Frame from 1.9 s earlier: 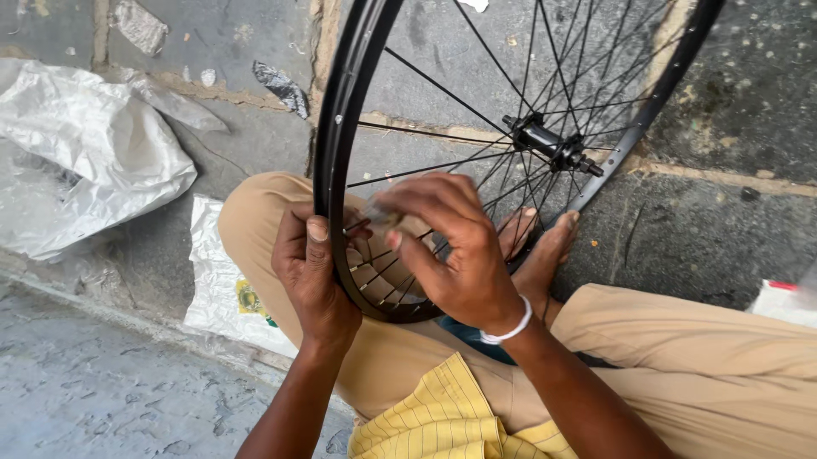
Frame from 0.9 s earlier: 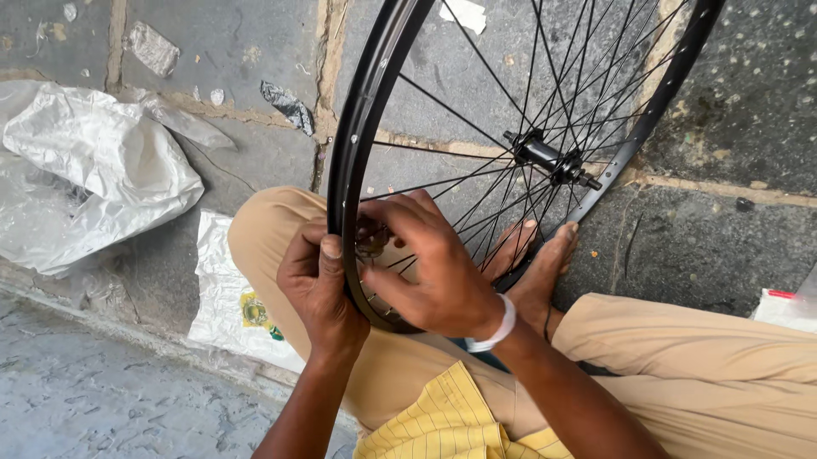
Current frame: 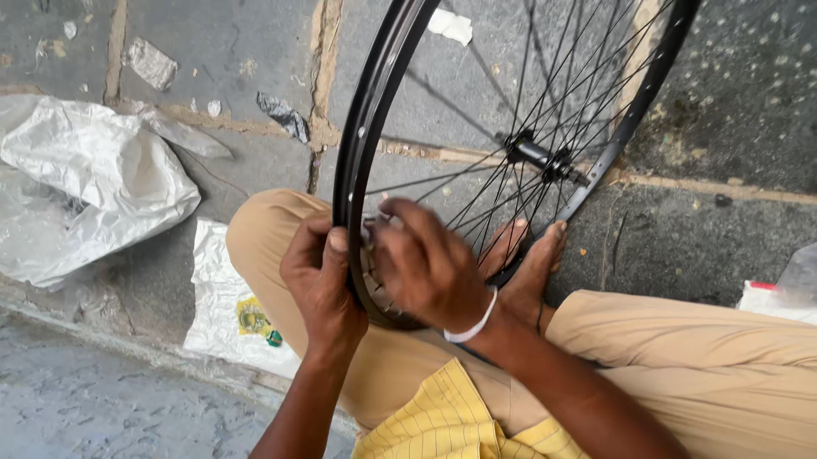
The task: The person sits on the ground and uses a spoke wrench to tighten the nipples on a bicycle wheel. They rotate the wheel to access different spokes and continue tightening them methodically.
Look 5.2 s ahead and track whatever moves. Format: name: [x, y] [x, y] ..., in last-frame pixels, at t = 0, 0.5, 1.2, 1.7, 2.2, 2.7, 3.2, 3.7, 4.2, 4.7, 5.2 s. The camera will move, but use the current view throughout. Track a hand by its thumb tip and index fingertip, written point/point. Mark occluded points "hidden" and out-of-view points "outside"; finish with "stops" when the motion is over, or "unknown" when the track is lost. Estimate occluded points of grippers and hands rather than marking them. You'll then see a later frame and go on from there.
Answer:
small round metal spoke wrench: [371, 231] [377, 237] [366, 223] [363, 223] [374, 235] [387, 234] [378, 230] [427, 235] [386, 252] [393, 251] [394, 256]
left hand: [338, 233]/[350, 219] [343, 240]/[355, 223] [328, 226]/[348, 227] [328, 221]/[344, 219] [340, 232]/[355, 219] [348, 244]/[361, 225] [339, 236]/[351, 225] [359, 248]/[387, 262] [350, 251]/[365, 253] [356, 261]/[368, 262] [351, 261]/[360, 254]
right hand: [383, 240]/[386, 222] [383, 238]/[388, 221] [380, 249]/[380, 202] [374, 231]/[381, 215] [374, 238]/[387, 222] [389, 242]/[392, 210] [373, 252]/[382, 232] [429, 252]/[437, 218] [400, 265]/[397, 249] [394, 255]/[391, 235] [397, 272]/[393, 233]

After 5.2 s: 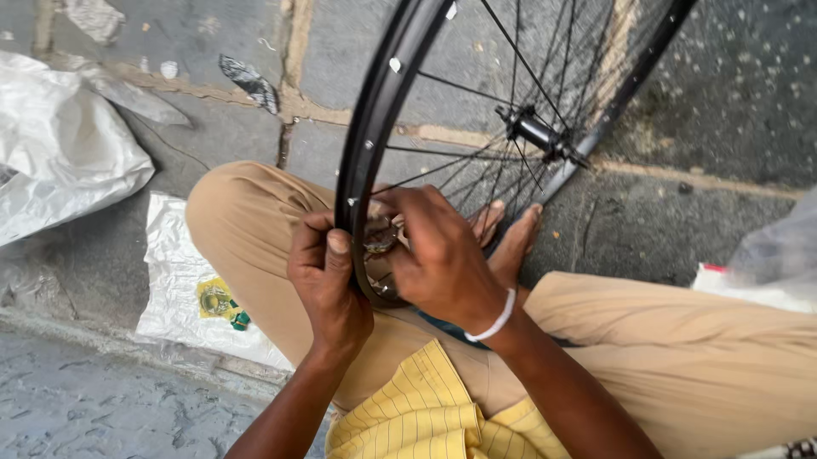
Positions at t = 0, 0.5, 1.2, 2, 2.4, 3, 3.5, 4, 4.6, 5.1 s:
black spoked bicycle wheel: [537, 133] [536, 137] [533, 138] [546, 135] [560, 138] [552, 140] [549, 137] [548, 137] [551, 147] [546, 142]
small round metal spoke wrench: [380, 235] [374, 240] [373, 251] [376, 243] [409, 215] [376, 239] [376, 230] [370, 231] [376, 238] [374, 238]
left hand: [334, 240]/[343, 233] [334, 239]/[349, 232] [335, 234]/[349, 227] [324, 230]/[350, 224] [349, 239]/[370, 243] [335, 243]/[345, 227] [327, 232]/[341, 230] [327, 231]/[345, 235] [338, 240]/[344, 231] [335, 236]/[348, 238]
right hand: [383, 252]/[379, 211] [380, 264]/[372, 233] [387, 266]/[381, 229] [379, 265]/[383, 231] [407, 242]/[418, 203] [386, 265]/[376, 223] [384, 247]/[381, 196] [381, 257]/[363, 187] [386, 248]/[375, 190] [390, 269]/[380, 226]

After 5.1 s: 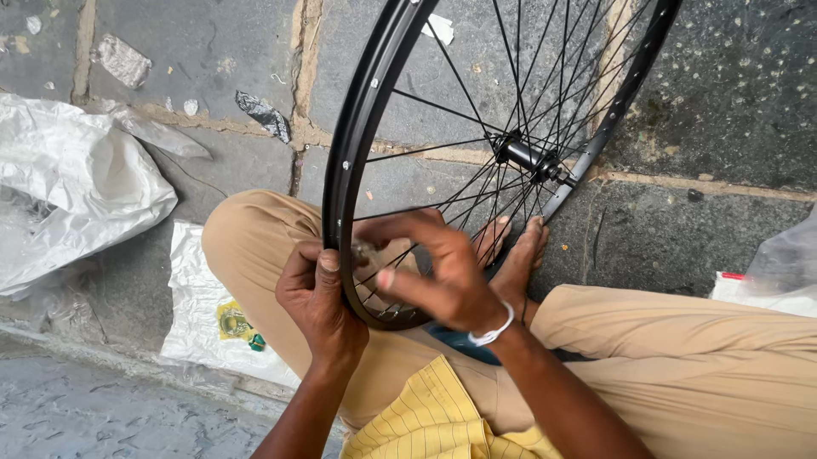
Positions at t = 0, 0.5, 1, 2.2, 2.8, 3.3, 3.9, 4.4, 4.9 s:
black spoked bicycle wheel: [525, 156] [521, 152] [519, 163] [529, 157] [526, 154] [525, 157] [519, 156] [510, 164] [504, 151]
small round metal spoke wrench: [364, 252] [362, 247] [394, 254] [381, 260] [382, 257] [377, 249] [383, 254] [369, 246] [355, 234]
left hand: [327, 252]/[342, 253] [320, 244]/[328, 232] [338, 254]/[353, 265] [337, 263]/[352, 252] [345, 260]/[356, 248] [335, 259]/[350, 257] [336, 260]/[352, 247] [302, 208]/[342, 231] [317, 242]/[342, 255]
right hand: [381, 281]/[369, 240] [360, 278]/[368, 247] [400, 271]/[401, 231] [391, 278]/[377, 214] [393, 272]/[397, 242] [389, 286]/[374, 226] [391, 267]/[391, 237] [370, 265]/[382, 247] [367, 273]/[350, 221]

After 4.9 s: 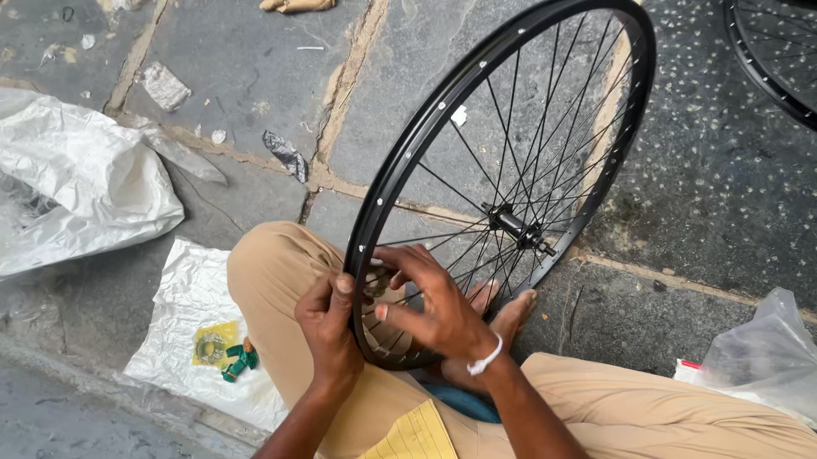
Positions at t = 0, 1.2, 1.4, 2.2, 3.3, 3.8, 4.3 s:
left hand: [343, 278]/[360, 294] [355, 274]/[371, 272] [359, 278]/[369, 278] [349, 277]/[362, 271] [350, 279]/[363, 269] stops
right hand: [384, 313]/[375, 265] [376, 290]/[389, 270] [385, 286]/[394, 265] [382, 293]/[382, 251] [389, 279]/[394, 262] [392, 290]/[390, 272] [389, 289]/[389, 265]

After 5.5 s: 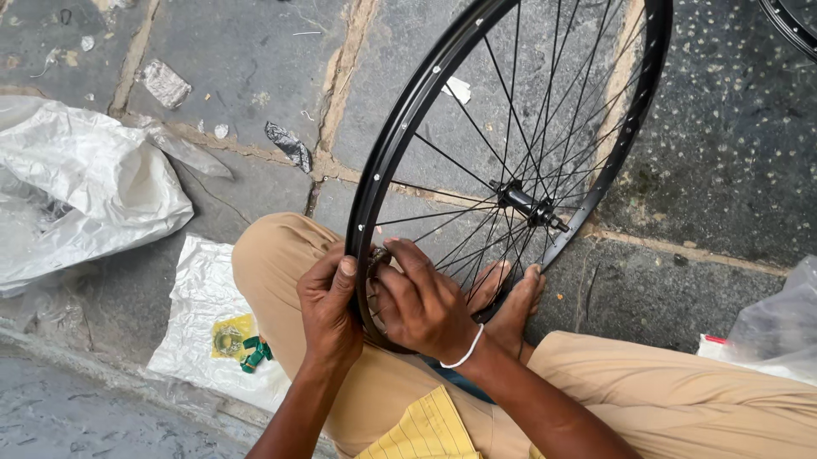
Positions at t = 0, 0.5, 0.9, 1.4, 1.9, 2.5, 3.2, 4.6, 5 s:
small round metal spoke wrench: [378, 260] [370, 257] [377, 257] [445, 228] [386, 259] [394, 254] [390, 270] stops
left hand: [348, 260]/[363, 249] [344, 262]/[357, 250] [349, 258]/[360, 248] [347, 186]/[373, 218] [356, 249]/[368, 259] [364, 261]/[374, 266] [364, 272]/[380, 256] [361, 272]/[371, 265] [362, 274]/[377, 263]
right hand: [379, 272]/[388, 259] [384, 271]/[382, 247] [382, 261]/[384, 240] [430, 240]/[450, 220] [395, 272]/[393, 237] [394, 269]/[395, 244] [387, 294]/[398, 252] [390, 288]/[391, 252] [392, 298]/[392, 284]

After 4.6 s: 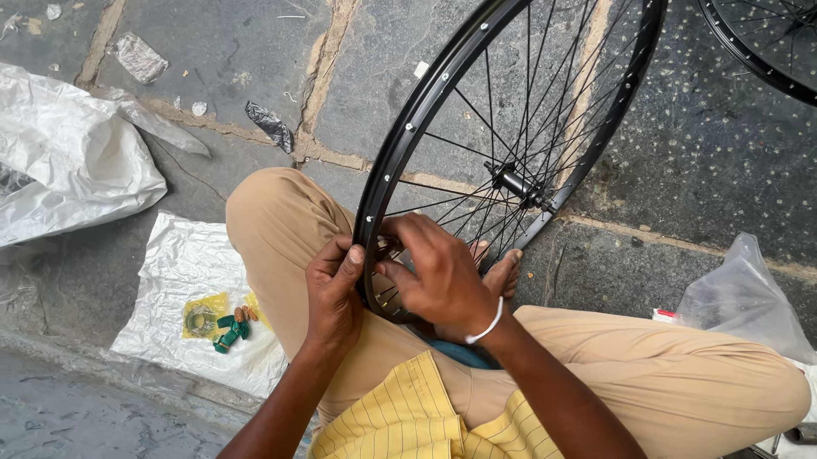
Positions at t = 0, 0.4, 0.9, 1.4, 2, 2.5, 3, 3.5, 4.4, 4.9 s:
small round metal spoke wrench: [387, 246] [389, 243] [384, 246] [383, 248] [386, 254] [395, 222] [384, 226] [390, 225] [391, 234] [396, 239]
left hand: [358, 249]/[366, 245] [359, 250]/[372, 242] [354, 245]/[363, 231] [354, 248]/[358, 248] [330, 218]/[362, 222] [361, 223]/[367, 232] [352, 225]/[361, 235] [351, 225]/[358, 224] [384, 189]/[388, 180] [356, 242]/[354, 234]
right hand: [384, 264]/[387, 231] [387, 272]/[390, 256] [389, 265]/[388, 226] [381, 265]/[382, 236] [391, 257]/[398, 239] [400, 243]/[399, 205] [389, 225]/[382, 214] [405, 247]/[401, 220] [405, 258]/[393, 223] [391, 269]/[389, 234]

